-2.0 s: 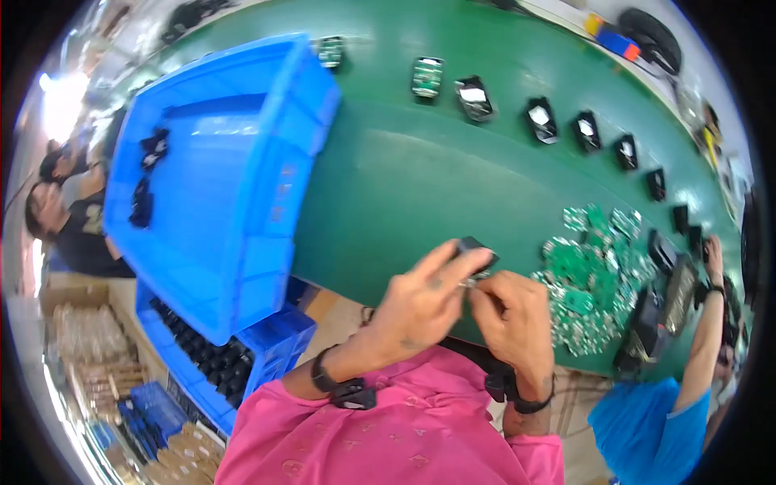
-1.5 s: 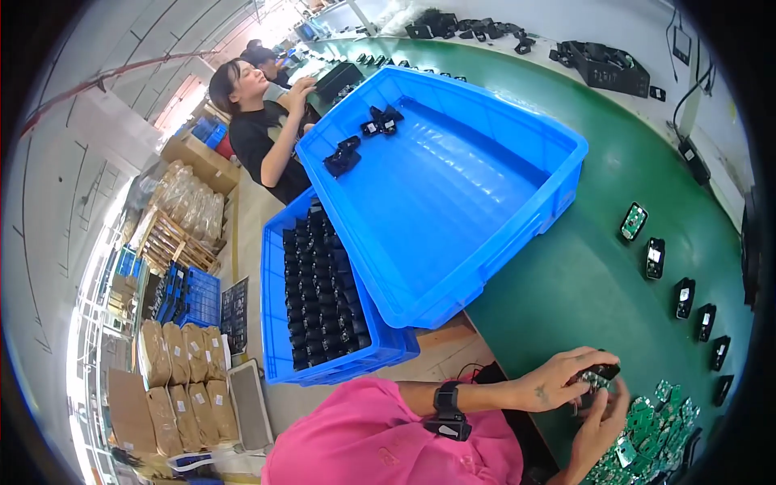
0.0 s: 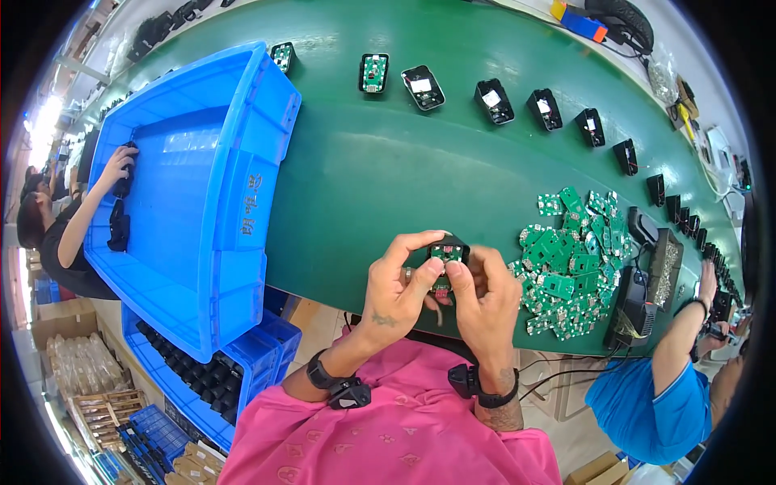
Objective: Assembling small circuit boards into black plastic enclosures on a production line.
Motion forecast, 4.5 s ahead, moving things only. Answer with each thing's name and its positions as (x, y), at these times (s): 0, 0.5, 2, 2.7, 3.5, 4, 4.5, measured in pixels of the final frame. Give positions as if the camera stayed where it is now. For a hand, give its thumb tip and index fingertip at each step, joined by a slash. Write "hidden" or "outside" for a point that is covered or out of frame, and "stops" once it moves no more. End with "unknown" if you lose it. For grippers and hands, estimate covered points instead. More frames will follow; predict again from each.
black plastic enclosure: (447, 261) (434, 259) (454, 272) (327, 57) (291, 57) stops
green circuit board: (444, 269) (422, 270) (446, 283) (356, 144) (291, 55) stops
black plastic enclosure: (423, 89) (423, 89) (423, 89) (423, 89) (410, 88) (422, 244) (413, 261)
left hand: (437, 264)/(438, 235) (438, 262)/(437, 236) (455, 256)/(467, 230) (349, 80)/(325, 49) (426, 122)/(399, 58) (434, 252)/(440, 160) (454, 275)/(447, 209)
right hand: (453, 265)/(460, 264) (453, 262)/(458, 231) (448, 270)/(467, 218) (431, 273)/(437, 248) (441, 266)/(443, 249) (457, 244)/(469, 230) (450, 259)/(459, 245)

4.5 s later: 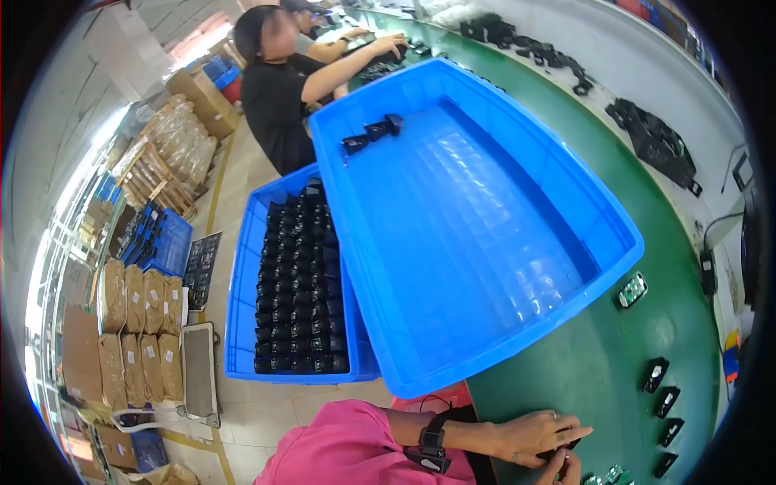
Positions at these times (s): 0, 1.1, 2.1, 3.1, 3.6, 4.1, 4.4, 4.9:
black plastic enclosure: (560, 446) (550, 467) (560, 467) (572, 467) stops
green circuit board: hidden outside (567, 472) (551, 466) (559, 476) (555, 479) (553, 481) (547, 482)
left hand: (546, 459)/(589, 426) (549, 463)/(541, 467) (547, 478)/(568, 459) (547, 477)/(574, 453) (547, 477)/(582, 457) (546, 481)/(583, 466) stops
right hand: (558, 451)/(567, 447) outside (562, 482)/(569, 481) (560, 480)/(570, 473) outside outside stops

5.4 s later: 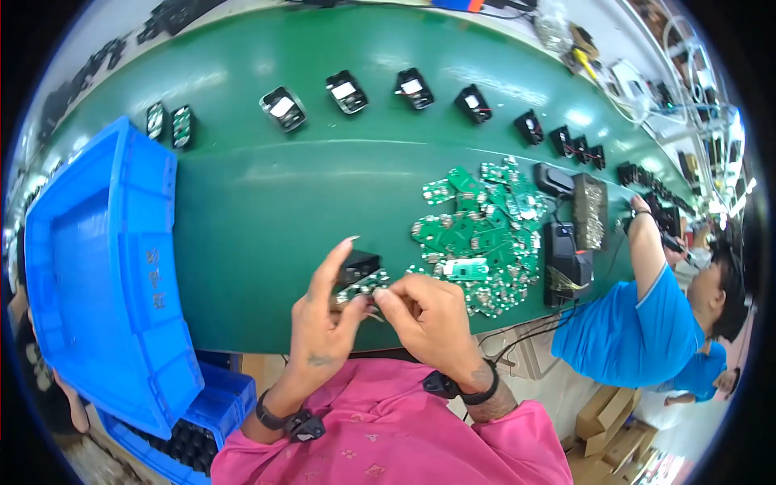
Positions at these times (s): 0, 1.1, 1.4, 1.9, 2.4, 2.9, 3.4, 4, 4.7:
black plastic enclosure: (358, 268) (377, 266) (371, 267) (367, 286) (288, 234) (196, 112) stops
green circuit board: (361, 287) (390, 296) (379, 295) (365, 290) (287, 233) (195, 111) stops
black plastic enclosure: (283, 109) (283, 109) (283, 109) (283, 109) (283, 109) (283, 109) (260, 114) (385, 291) (391, 282)
green circuit board: hidden hidden hidden hidden hidden hidden (434, 225) (427, 299) (400, 289)
left hand: (362, 301)/(351, 250) (376, 298)/(385, 259) (354, 298)/(361, 255) (359, 286)/(359, 261) (275, 219)/(280, 201) (200, 101)/(176, 90) (289, 139)/(256, 101) (396, 316)/(415, 267) (395, 297)/(401, 289)
right hand: (382, 295)/(390, 295) (401, 294)/(413, 314) (386, 296)/(399, 306) (373, 284)/(376, 251) (349, 297)/(359, 259) (408, 306)/(413, 294) (432, 245)/(441, 223) (437, 283)/(414, 297) (417, 294)/(416, 280)

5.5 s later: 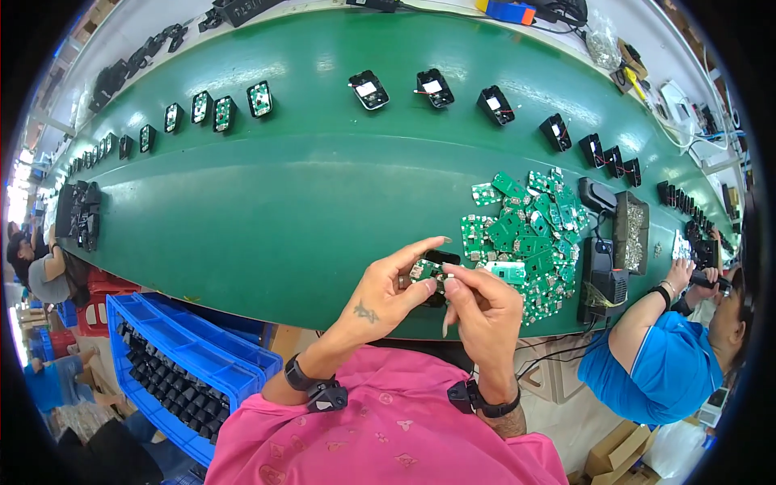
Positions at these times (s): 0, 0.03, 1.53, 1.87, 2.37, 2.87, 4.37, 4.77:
black plastic enclosure: (436, 269) (437, 269) (446, 276) (438, 265) (429, 278) (425, 262) (407, 265) (425, 260)
green circuit board: (430, 274) (430, 274) (448, 298) (448, 286) (442, 274) (440, 270) (405, 269) (425, 265)
left hand: (433, 287)/(440, 244) (434, 287)/(441, 245) (433, 303)/(459, 255) (431, 297)/(456, 252) (431, 293)/(450, 251) (434, 291)/(454, 243) (398, 267)/(405, 243) (415, 266)/(417, 235)
right hand: (449, 285)/(445, 270) (449, 284)/(444, 270) (459, 308)/(463, 308) (451, 297)/(457, 297) (457, 279)/(460, 282) (453, 270)/(453, 282) (418, 273)/(426, 250) (435, 263)/(436, 233)

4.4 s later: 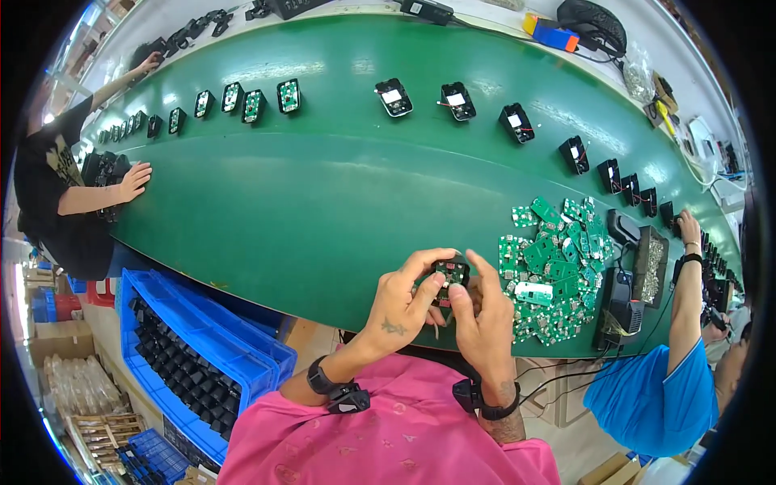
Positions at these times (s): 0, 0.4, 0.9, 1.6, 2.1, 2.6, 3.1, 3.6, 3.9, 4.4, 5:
black plastic enclosure: (450, 279) (466, 277) (343, 99) (323, 91) stops
green circuit board: (447, 283) (464, 282) (343, 98) (322, 90) stops
black plastic enclosure: (393, 98) (393, 98) (393, 98) (410, 120) (426, 296) (402, 281) (423, 281) (431, 285) (440, 282) (437, 292) (428, 287)
green circuit board: hidden hidden hidden hidden hidden (540, 297) (527, 296) (452, 310) (459, 303) (457, 291) (434, 298)
left hand: (442, 279)/(449, 257) (458, 280)/(465, 252) (336, 97)/(336, 86) (415, 149)/(392, 88) (418, 326)/(428, 270) (422, 297)/(421, 302) (434, 302)/(440, 301) (436, 311)/(442, 302) (437, 307)/(445, 298) (452, 313)/(445, 252) (433, 319)/(434, 265)
right hand: (458, 287)/(467, 266) (475, 280)/(479, 251) (413, 304)/(421, 285) (422, 305)/(428, 292) (427, 308)/(431, 305) (515, 321)/(523, 298) (515, 308)/(515, 294) (467, 302)/(466, 295) (473, 298)/(467, 292) (467, 290)/(482, 269) (454, 298)/(466, 277)

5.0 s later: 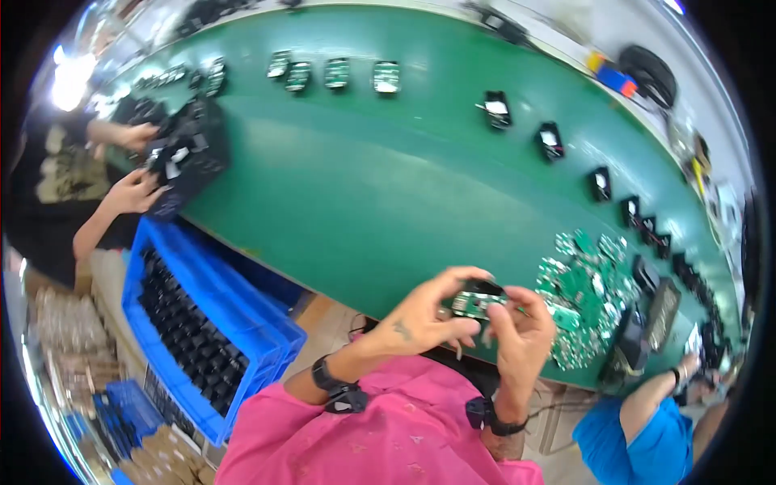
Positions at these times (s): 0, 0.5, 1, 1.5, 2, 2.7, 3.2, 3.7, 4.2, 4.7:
black plastic enclosure: (480, 293) (481, 296) (480, 283) (481, 292) (481, 277) (493, 293) (498, 278) (503, 273) (487, 272) (493, 276)
green circuit board: (478, 306) (469, 307) (479, 297) (478, 309) (478, 297) (502, 309) (502, 305) (500, 295) (485, 294) (486, 306)
left hand: (475, 325)/(484, 274) (473, 313)/(483, 278) (470, 306)/(482, 265) (464, 313)/(497, 281) (473, 310)/(486, 261) (479, 324)/(514, 279) (492, 303)/(517, 268) (493, 296)/(510, 266) (478, 295)/(490, 266) (474, 295)/(497, 268)
right hand: (495, 309)/(509, 291) (486, 308)/(485, 297) (491, 311)/(493, 311) (485, 317)/(489, 317) (493, 298)/(491, 302) (524, 294)/(519, 309) (521, 293)/(516, 311) (506, 311)/(502, 324) (481, 307)/(485, 312) (494, 307)/(495, 318)

